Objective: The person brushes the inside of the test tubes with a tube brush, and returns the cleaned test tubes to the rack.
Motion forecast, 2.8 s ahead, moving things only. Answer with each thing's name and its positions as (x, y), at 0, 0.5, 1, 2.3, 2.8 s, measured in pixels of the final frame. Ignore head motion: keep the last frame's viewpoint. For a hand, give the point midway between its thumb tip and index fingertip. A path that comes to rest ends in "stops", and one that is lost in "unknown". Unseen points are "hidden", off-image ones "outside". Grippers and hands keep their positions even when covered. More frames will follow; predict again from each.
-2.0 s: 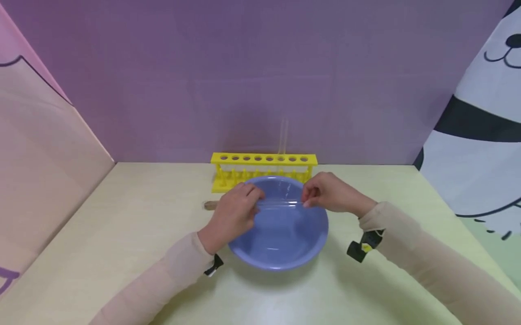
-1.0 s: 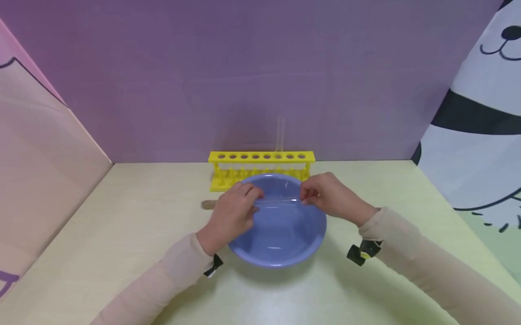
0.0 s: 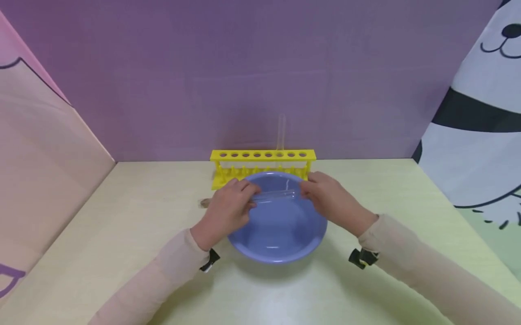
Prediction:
wire tube brush with brown bristles: (253, 199) (257, 197) (259, 197) (269, 196) (272, 196)
right hand: (306, 197) (310, 193) (315, 192) (326, 192) (327, 194)

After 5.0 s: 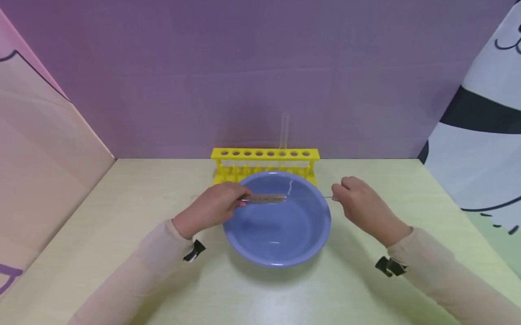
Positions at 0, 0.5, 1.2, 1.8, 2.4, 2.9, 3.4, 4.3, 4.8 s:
clear glass test tube: (240, 199) (239, 197) (237, 197) (232, 196) (229, 196) (225, 196) (221, 196) (217, 194) (214, 192)
wire tube brush with brown bristles: (283, 198) (285, 199) (287, 196) (289, 197) (292, 195) (294, 193) (296, 193) stops
left hand: (249, 203) (248, 203) (245, 201) (241, 200) (237, 198) (233, 197) (228, 196) (223, 193) (220, 192)
right hand: (337, 199) (340, 200) (343, 199) (347, 199) (348, 197) (352, 195) (352, 194) stops

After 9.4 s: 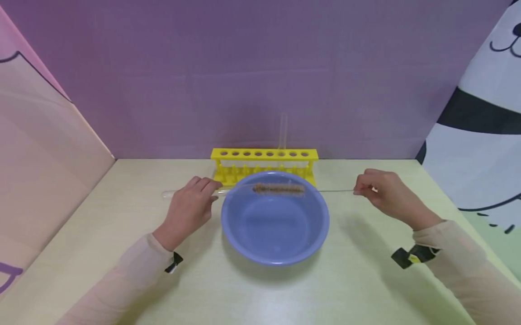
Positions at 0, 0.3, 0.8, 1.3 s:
left hand: (219, 191) (220, 193) (224, 198) (231, 198)

